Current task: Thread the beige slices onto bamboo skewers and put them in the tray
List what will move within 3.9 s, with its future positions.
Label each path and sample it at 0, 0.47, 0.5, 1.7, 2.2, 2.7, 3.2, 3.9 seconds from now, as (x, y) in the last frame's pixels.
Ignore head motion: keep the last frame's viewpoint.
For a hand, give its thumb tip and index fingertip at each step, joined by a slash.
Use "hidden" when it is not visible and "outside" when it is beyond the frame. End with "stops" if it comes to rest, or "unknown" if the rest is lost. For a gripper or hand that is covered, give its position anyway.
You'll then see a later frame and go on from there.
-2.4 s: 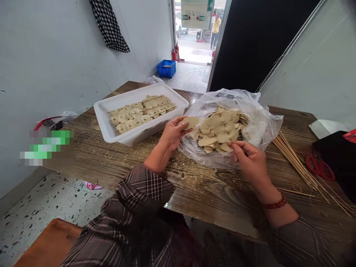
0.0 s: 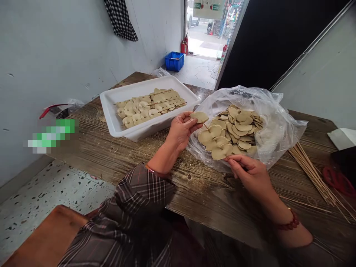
beige oval slice: (199, 117) (198, 116) (198, 116) (203, 120) (200, 121) (199, 124) (203, 122) (204, 122)
left hand: (199, 119)/(194, 116) (198, 118)/(192, 115) (198, 118)/(192, 116) (203, 123)/(196, 120) (198, 119)/(196, 118) (200, 123)/(197, 121) (204, 121)/(198, 121) (206, 123)/(199, 123)

